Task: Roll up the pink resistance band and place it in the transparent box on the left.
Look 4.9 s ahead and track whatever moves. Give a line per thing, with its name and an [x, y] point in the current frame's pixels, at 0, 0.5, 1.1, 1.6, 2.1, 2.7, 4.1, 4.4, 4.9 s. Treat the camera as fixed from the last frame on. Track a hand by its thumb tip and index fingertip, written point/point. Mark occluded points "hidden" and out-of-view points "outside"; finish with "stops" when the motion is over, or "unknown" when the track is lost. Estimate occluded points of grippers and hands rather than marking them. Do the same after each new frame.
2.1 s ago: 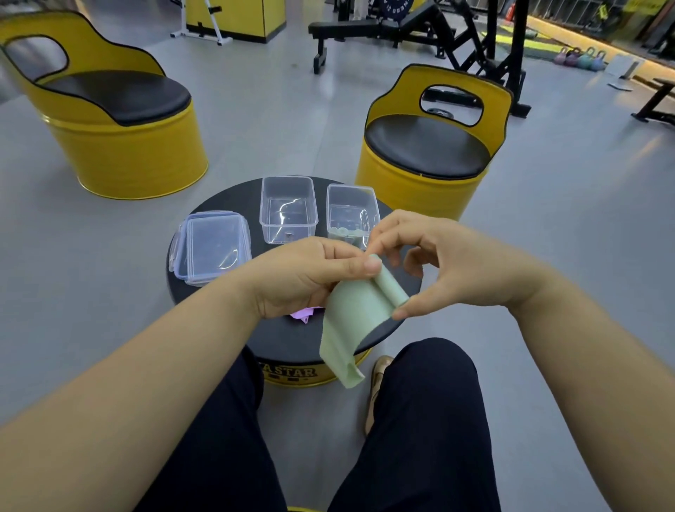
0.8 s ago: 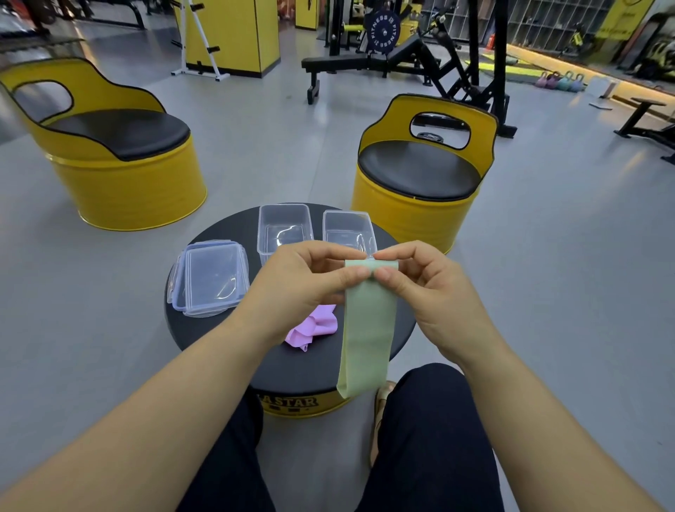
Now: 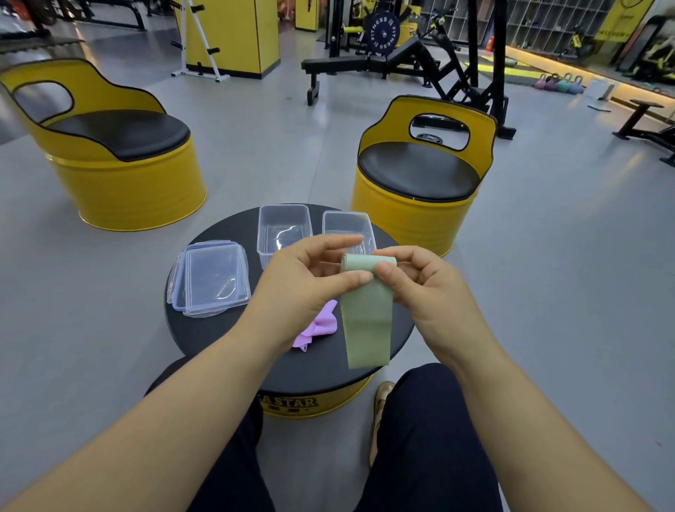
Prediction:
light green resistance band: [368, 301] [340, 313] [349, 332] [349, 335] [355, 332] [345, 304] [345, 310] [351, 314] [360, 309]
left hand: [370, 275]/[368, 243] [367, 291]/[349, 259] [364, 320]/[377, 326] [360, 308]/[372, 324] [381, 305]/[378, 315] [363, 270]/[364, 275] [363, 271]/[359, 249] [355, 276]/[354, 255] [362, 279]/[355, 257]
right hand: [377, 263]/[369, 256] [367, 316]/[347, 256] [396, 339]/[350, 275] [383, 345]/[353, 284] [382, 342]/[350, 288] [368, 265]/[361, 277] [356, 293]/[355, 262] [360, 281]/[353, 263] [369, 272]/[368, 253]

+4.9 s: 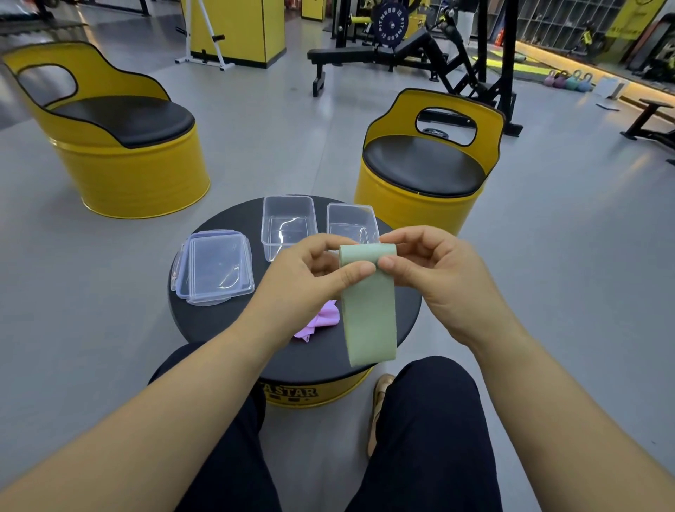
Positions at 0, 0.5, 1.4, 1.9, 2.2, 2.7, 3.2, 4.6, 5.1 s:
light green resistance band: [369, 298] [362, 300] [344, 300] [344, 323] [347, 322] [374, 295] [366, 311] [353, 304] [370, 299]
left hand: [372, 268]/[365, 246] [365, 262]/[367, 246] [365, 273]/[361, 258] [366, 302]/[380, 304] [365, 305]/[381, 307] [372, 291]/[358, 316] [365, 288]/[377, 297] [371, 272]/[366, 269] [367, 276]/[368, 266]
right hand: [380, 261]/[379, 242] [372, 277]/[378, 253] [362, 289]/[373, 269] [364, 339]/[328, 276] [364, 344]/[339, 287] [404, 309]/[368, 259] [395, 322]/[376, 269] [372, 274]/[365, 273] [373, 287]/[369, 259]

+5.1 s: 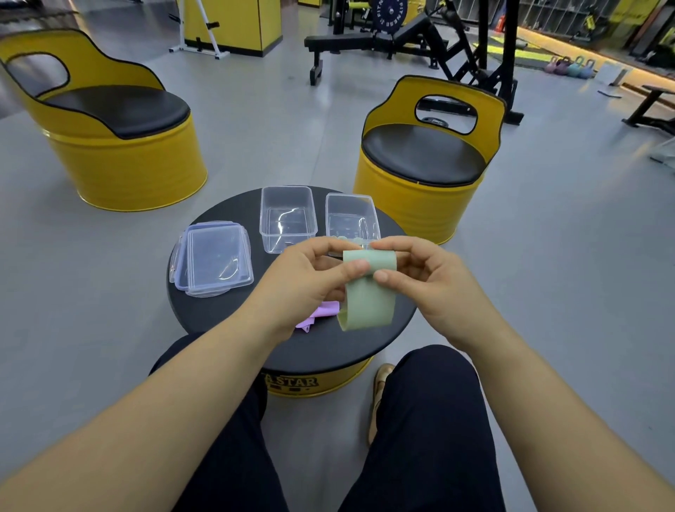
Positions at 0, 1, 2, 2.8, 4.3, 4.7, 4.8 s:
light green resistance band: [369, 287] [362, 270] [359, 272] [354, 282] [372, 231] [368, 239] [368, 240]
left hand: [366, 263]/[367, 254] [355, 255]/[354, 242] [357, 273]/[357, 260] [360, 298]/[364, 279] [362, 237]/[363, 235] stops
right hand: [373, 274]/[369, 246] [372, 269]/[372, 244] [366, 282]/[365, 253] [356, 293]/[357, 267] [373, 229]/[370, 219] [367, 240]/[361, 232] [367, 241]/[360, 234]

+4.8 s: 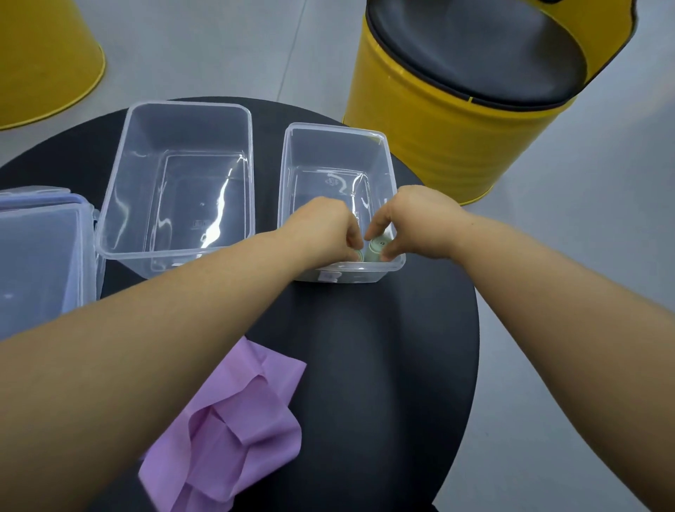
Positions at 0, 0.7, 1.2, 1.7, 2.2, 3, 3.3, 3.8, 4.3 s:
right hand: [373, 253]/[358, 231] [374, 254]/[360, 242] [371, 258]/[362, 243] [376, 256]/[364, 243] [372, 252]/[361, 242] [373, 247]/[364, 228] [375, 246]/[371, 240] [383, 248]/[377, 248] [382, 246]/[372, 241]

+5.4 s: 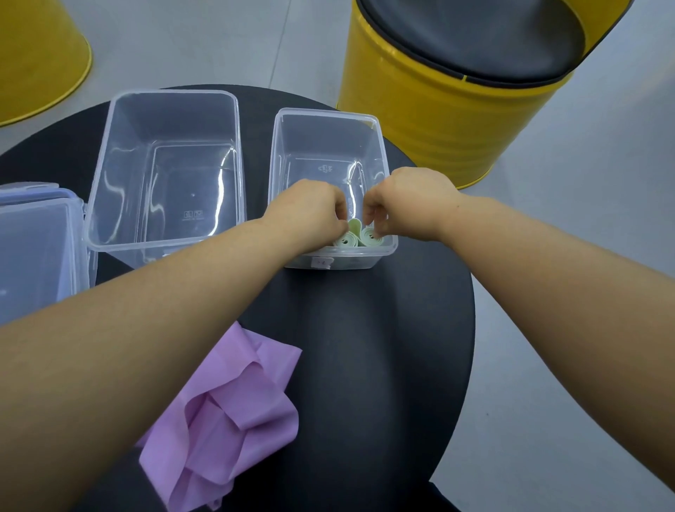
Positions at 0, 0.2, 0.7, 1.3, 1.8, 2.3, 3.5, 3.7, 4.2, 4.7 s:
pink resistance band: [241, 406] [241, 406] [241, 406] [241, 406] [241, 406] [241, 406] [241, 406] [241, 406] [233, 410] [192, 413]
pink resistance band: hidden hidden hidden hidden hidden hidden [81, 498] [81, 498] [81, 498] outside
left hand: [346, 217]/[345, 217] [347, 211]/[355, 208] [350, 241]/[346, 228] [347, 243]/[343, 230] [353, 240]/[345, 231] [355, 234]/[348, 226] [300, 222]/[298, 227] [227, 335]/[229, 327] [198, 395]/[204, 359] [137, 349]/[142, 370]
right hand: [370, 223]/[361, 216] [365, 233]/[361, 221] [366, 232]/[360, 220] [372, 246]/[363, 241] [373, 239]/[367, 235] [373, 236]/[370, 230] [304, 269]/[306, 270] [241, 383]/[246, 346] [233, 371]/[239, 385] [218, 415]/[213, 420]

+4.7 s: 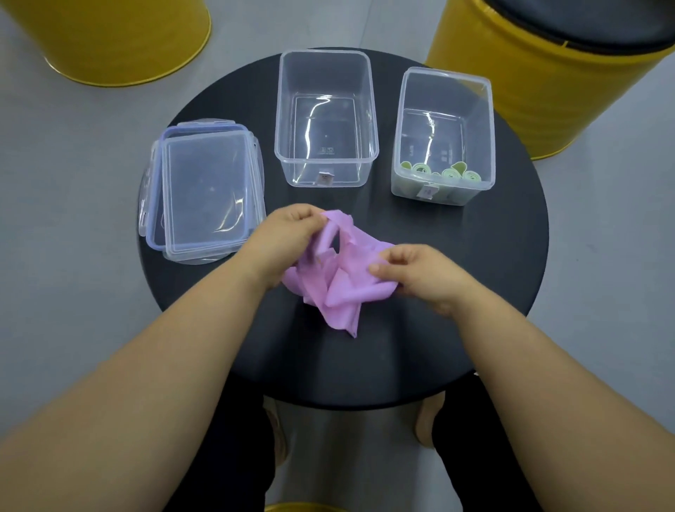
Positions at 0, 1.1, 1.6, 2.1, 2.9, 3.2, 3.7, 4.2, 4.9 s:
pink resistance band: [348, 269] [361, 240] [402, 251] [352, 225] [410, 244] [413, 252] [467, 286] [455, 299] [436, 347]
pink resistance band: [306, 280] [319, 279] [333, 278] [333, 287] [320, 268] [321, 286] [346, 284] [331, 202] [375, 301]
left hand: [323, 220]/[333, 228] [352, 222]/[363, 213] [368, 262]/[353, 258] [343, 186]/[363, 181] [313, 236]/[304, 246] [318, 251]/[305, 240] [327, 277]/[331, 269] [295, 156]/[321, 163] [363, 194]/[381, 210]
right hand: [367, 271]/[366, 271] [346, 270]/[348, 216] [417, 189]/[391, 205] [391, 201]/[392, 204] [474, 180]/[445, 169] [465, 186]/[432, 181] [510, 205]/[505, 228] [488, 235]/[481, 237] [397, 287]/[403, 231]

